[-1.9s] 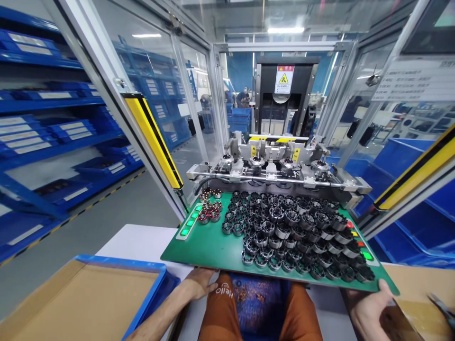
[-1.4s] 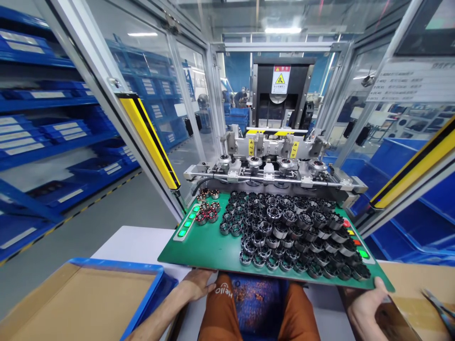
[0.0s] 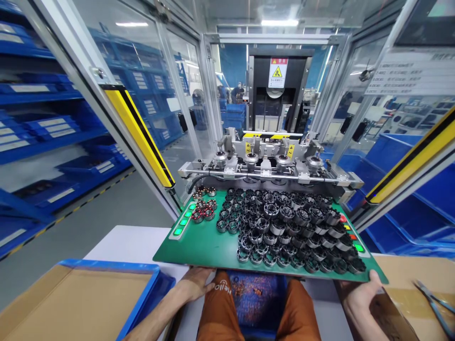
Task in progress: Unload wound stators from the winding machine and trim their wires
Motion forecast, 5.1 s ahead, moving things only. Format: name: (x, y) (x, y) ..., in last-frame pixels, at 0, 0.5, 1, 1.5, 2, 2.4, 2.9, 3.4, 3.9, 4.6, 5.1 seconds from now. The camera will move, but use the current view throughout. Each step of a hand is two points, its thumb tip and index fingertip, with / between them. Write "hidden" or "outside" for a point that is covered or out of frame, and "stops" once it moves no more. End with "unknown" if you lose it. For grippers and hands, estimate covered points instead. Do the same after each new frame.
left hand: (211, 285)/(214, 270) (213, 287)/(215, 272) (214, 255)/(226, 273) (215, 257)/(220, 277) (215, 257)/(220, 276) stops

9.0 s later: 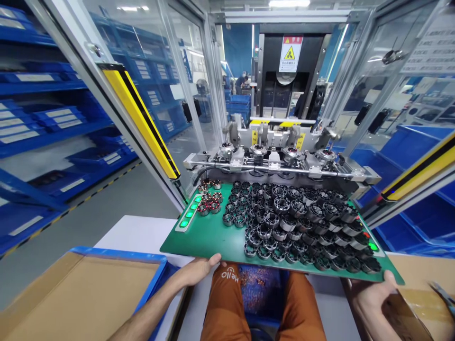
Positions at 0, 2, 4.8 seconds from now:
left hand: (220, 253)/(223, 268) (220, 254)/(220, 266) (183, 236)/(186, 233)

